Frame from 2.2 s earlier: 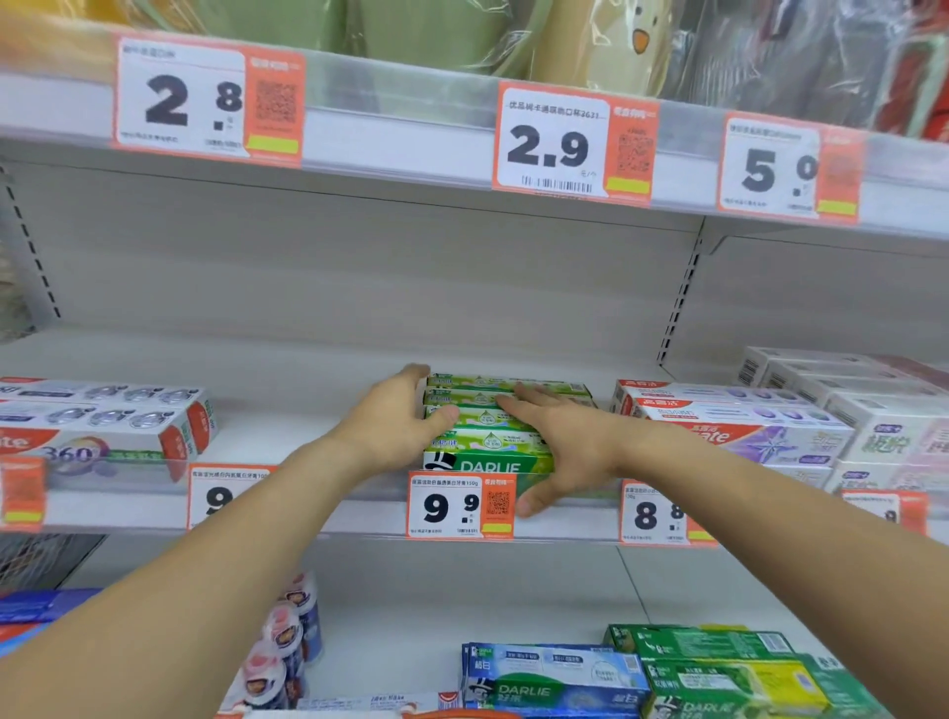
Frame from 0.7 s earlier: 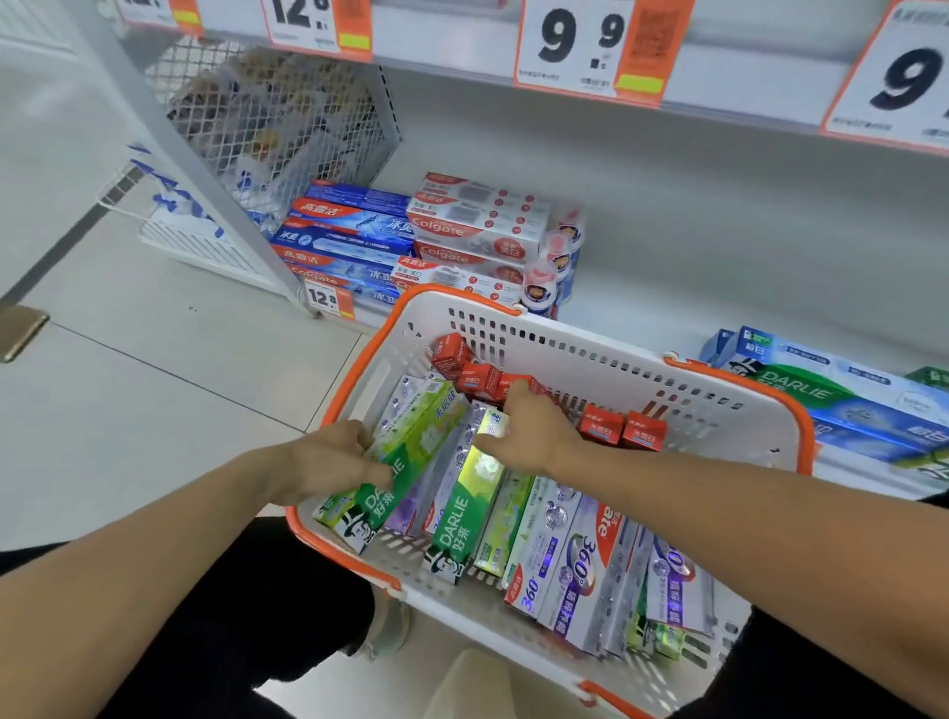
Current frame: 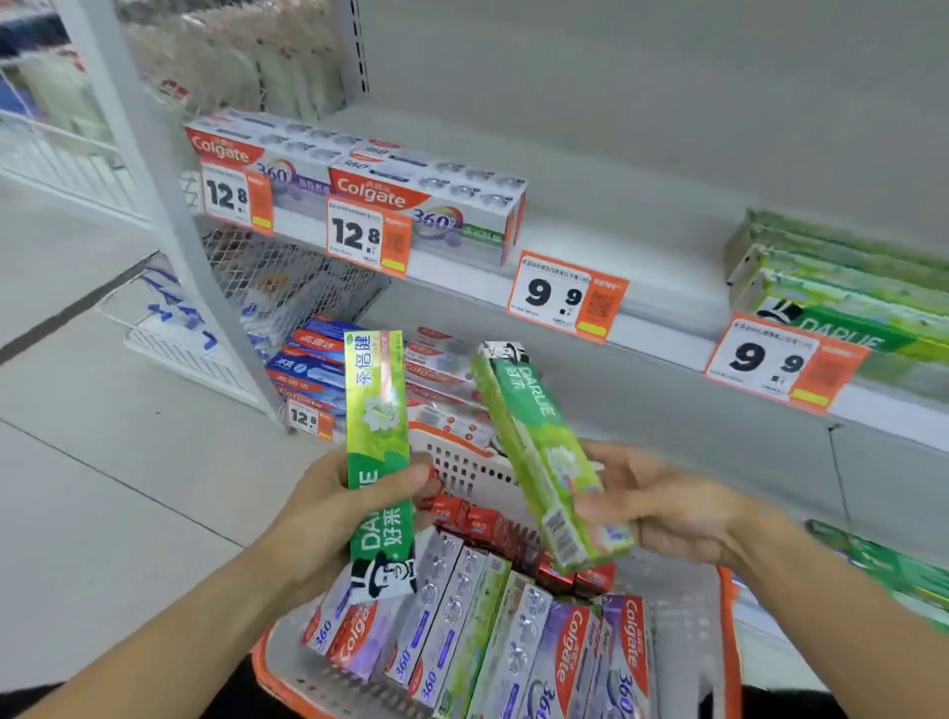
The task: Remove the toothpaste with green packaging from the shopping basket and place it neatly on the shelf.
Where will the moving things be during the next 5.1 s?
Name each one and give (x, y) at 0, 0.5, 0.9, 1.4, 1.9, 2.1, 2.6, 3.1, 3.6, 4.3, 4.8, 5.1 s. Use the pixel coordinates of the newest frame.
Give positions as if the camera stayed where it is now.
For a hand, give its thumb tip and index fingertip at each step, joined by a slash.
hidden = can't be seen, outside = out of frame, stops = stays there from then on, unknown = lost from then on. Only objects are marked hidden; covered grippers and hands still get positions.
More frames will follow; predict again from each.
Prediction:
green Darlie toothpaste box: (549, 452) (689, 346) (854, 144) (867, 214) (911, 186) (911, 186) hidden hidden hidden hidden hidden hidden
green Darlie toothpaste box: (378, 463) (574, 326) (685, 259) (691, 257) (722, 252) (768, 206) (896, 179) (882, 192) (864, 202) (860, 211) (862, 209) (884, 208)
left hand: (433, 485)/(426, 464) (658, 337)/(609, 321) (724, 288)/(688, 271) (719, 276)/(698, 266) (733, 261)/(722, 245) (752, 183)/(737, 218) (822, 200)/(829, 145) (790, 214)/(706, 185) (767, 230)/(808, 199) (768, 233)/(755, 202) (772, 233)/(760, 205) (773, 209)/(728, 174)
right hand: (581, 525)/(528, 467) (683, 362)/(673, 348) (851, 174)/(853, 114) (853, 194)/(841, 181) (765, 250)/(759, 212) (831, 231)/(794, 203) (929, 210)/outside outside (927, 242)/(919, 186) (940, 256)/(936, 178) (942, 255)/(935, 174) outside

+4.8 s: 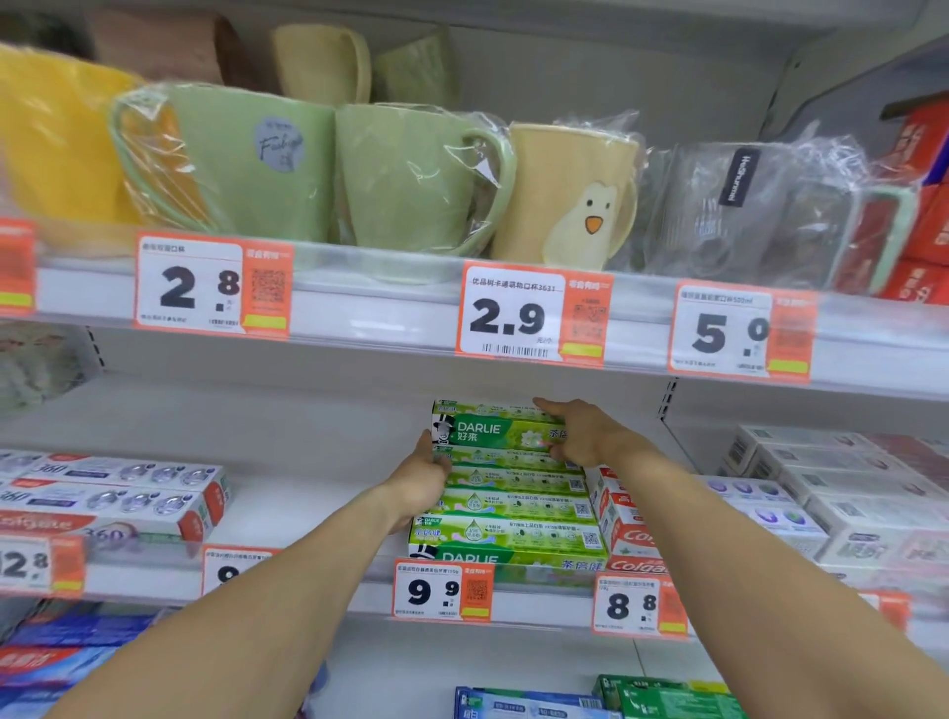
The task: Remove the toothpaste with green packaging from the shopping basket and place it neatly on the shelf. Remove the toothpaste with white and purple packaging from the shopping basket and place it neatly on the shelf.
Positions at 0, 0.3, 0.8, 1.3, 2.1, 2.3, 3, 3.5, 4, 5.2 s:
white and purple Colgate toothpaste box: hidden hidden outside outside outside outside outside (39, 706) outside outside
left hand: (444, 458)/(440, 432) (425, 451)/(400, 422) outside outside outside outside outside (26, 704)/(57, 659) outside outside
right hand: (553, 452)/(535, 396) (554, 436)/(542, 375) outside outside outside outside outside outside/(113, 703) (24, 416)/(88, 393) outside

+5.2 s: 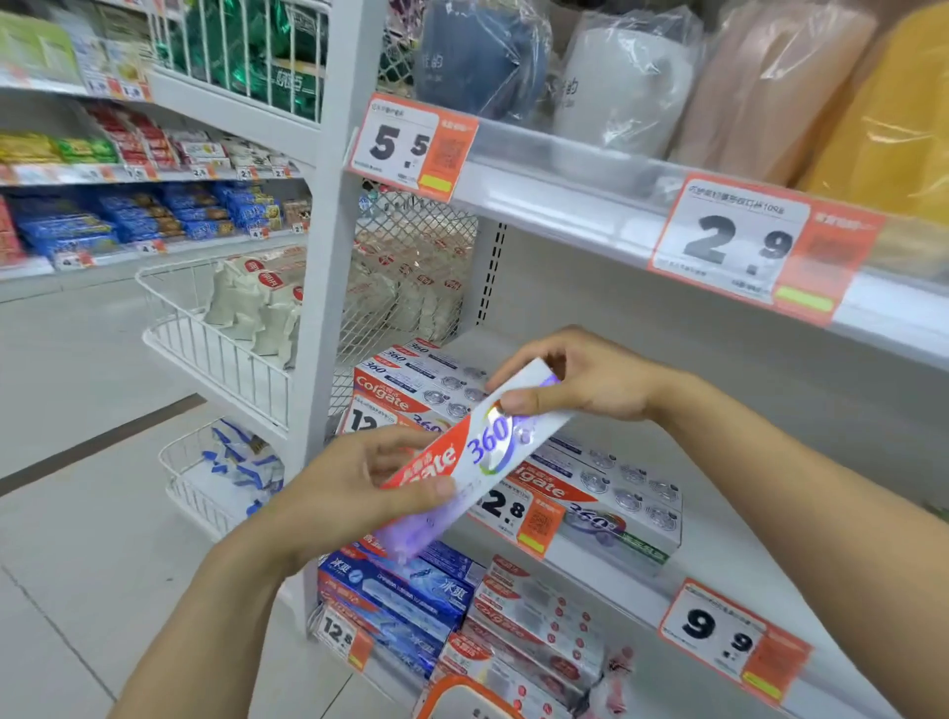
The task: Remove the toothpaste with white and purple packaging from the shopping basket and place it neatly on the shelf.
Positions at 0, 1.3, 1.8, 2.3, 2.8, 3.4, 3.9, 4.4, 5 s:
white and purple Colgate toothpaste box: (467, 457) (476, 353) (484, 357) stops
left hand: (461, 493)/(446, 452) (489, 455)/(477, 397) (490, 442)/(486, 400) outside outside outside outside outside outside
right hand: (505, 403)/(494, 389) (510, 388)/(500, 370) (521, 368)/(517, 350) outside outside outside outside outside outside

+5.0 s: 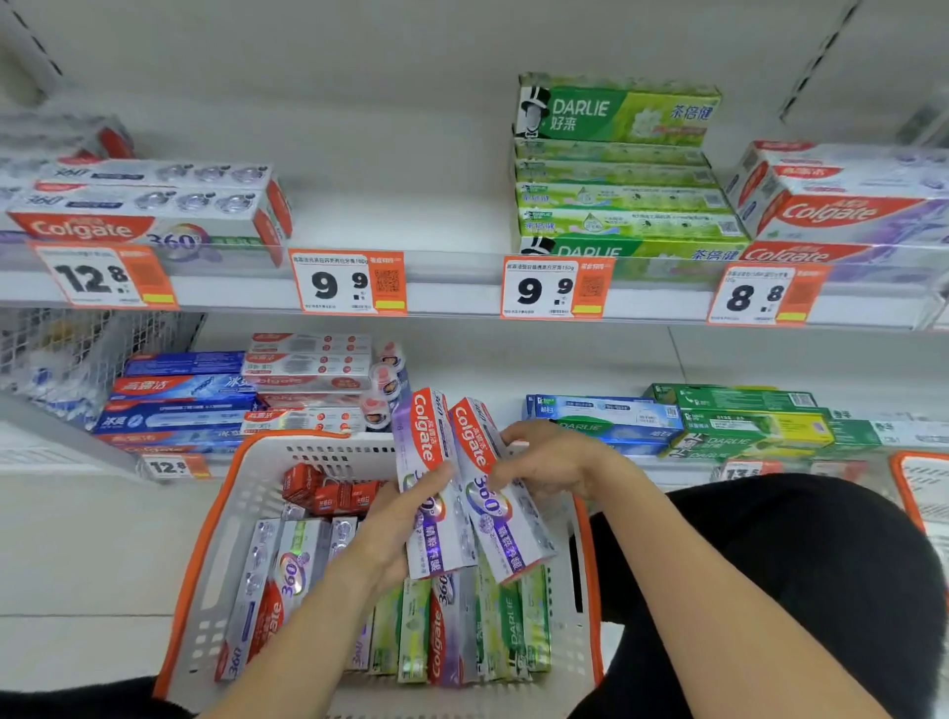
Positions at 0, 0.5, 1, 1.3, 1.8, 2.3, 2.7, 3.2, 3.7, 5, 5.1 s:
white and purple Colgate toothpaste box: (501, 489) (418, 476) (304, 407) (161, 272) outside (8, 103) (0, 97) outside outside hidden hidden
white and purple Colgate toothpaste box: (432, 482) (313, 474) (216, 414) (78, 295) outside outside outside outside outside outside outside
left hand: (459, 474)/(460, 466) (374, 466)/(365, 446) (297, 419)/(308, 385) (188, 307)/(188, 267) outside outside outside outside outside (60, 256)/outside (57, 253)/outside
right hand: (487, 486)/(487, 455) (417, 464)/(408, 449) (346, 391)/(329, 356) (208, 371)/(276, 280) (87, 39)/(116, 2) (70, 110)/(79, 99) (66, 109)/(74, 96) (63, 107)/(82, 95) outside (53, 78)/(29, 30) (53, 77)/(29, 28)

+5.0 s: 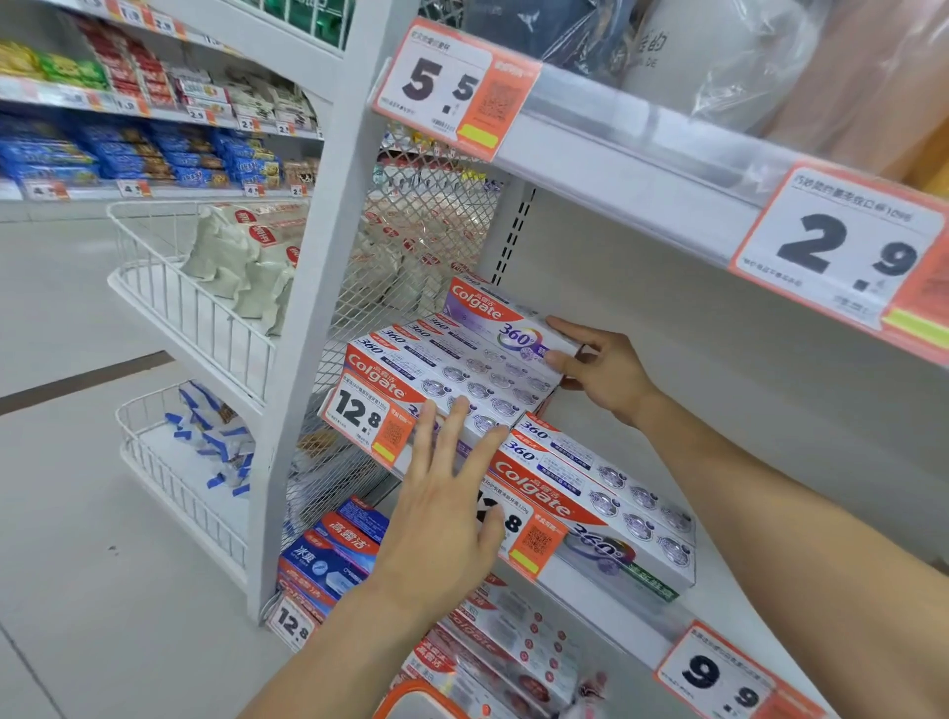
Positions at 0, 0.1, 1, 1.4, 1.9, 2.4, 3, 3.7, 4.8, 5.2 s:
white and purple Colgate toothpaste box: outside outside outside outside outside outside outside (712, 592) (610, 456) (608, 451)
white and purple Colgate toothpaste box: outside outside outside outside outside outside outside outside (526, 624) (526, 637)
left hand: (501, 496)/(507, 417) (502, 494)/(508, 416) (528, 689)/(518, 670) outside outside outside outside (594, 609)/(565, 575) (546, 559)/(504, 523) (557, 585)/(513, 535)
right hand: (546, 356)/(547, 322) (547, 356)/(549, 322) outside outside outside outside outside (756, 715)/(694, 623) (668, 492)/(654, 463) (667, 491)/(656, 463)

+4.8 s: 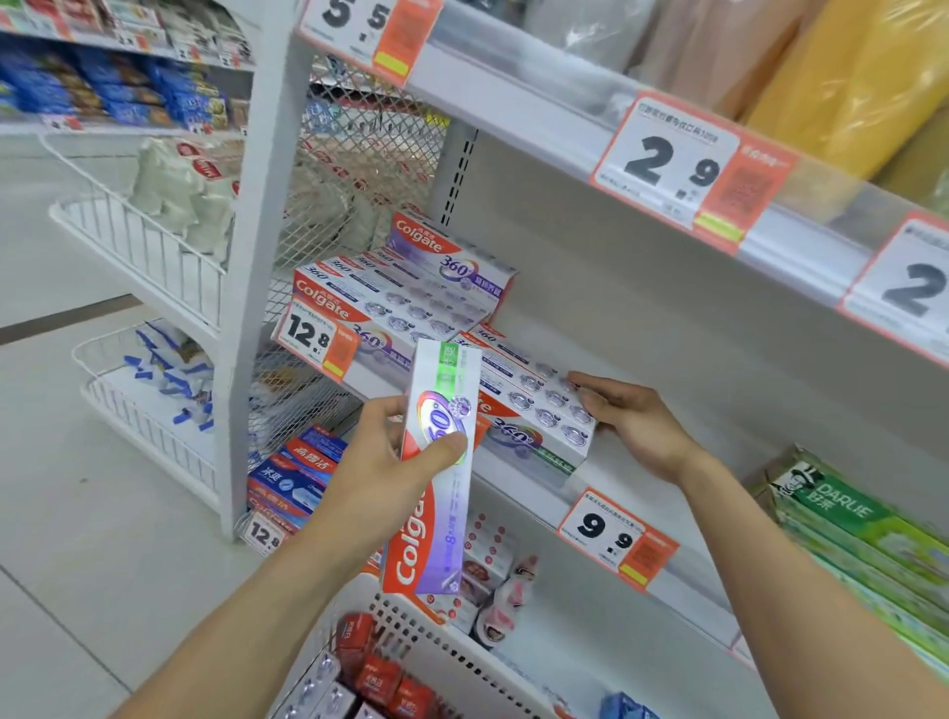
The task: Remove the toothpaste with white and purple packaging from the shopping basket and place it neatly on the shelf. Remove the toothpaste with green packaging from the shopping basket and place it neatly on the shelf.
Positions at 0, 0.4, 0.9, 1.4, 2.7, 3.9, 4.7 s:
white and purple Colgate toothpaste box: (534, 369) (532, 365) (523, 353) (523, 353) (523, 353) hidden hidden
white and purple Colgate toothpaste box: (433, 467) (434, 478) (494, 458) (609, 350) (567, 354) hidden hidden
left hand: (459, 432)/(428, 410) (467, 450)/(436, 419) (466, 502)/(459, 467) (477, 409)/(452, 340) (475, 410)/(469, 410) outside outside
right hand: (579, 396)/(570, 373) (578, 395)/(570, 372) (555, 391)/(546, 388) (646, 379)/(644, 344) (575, 453)/(581, 444) outside outside

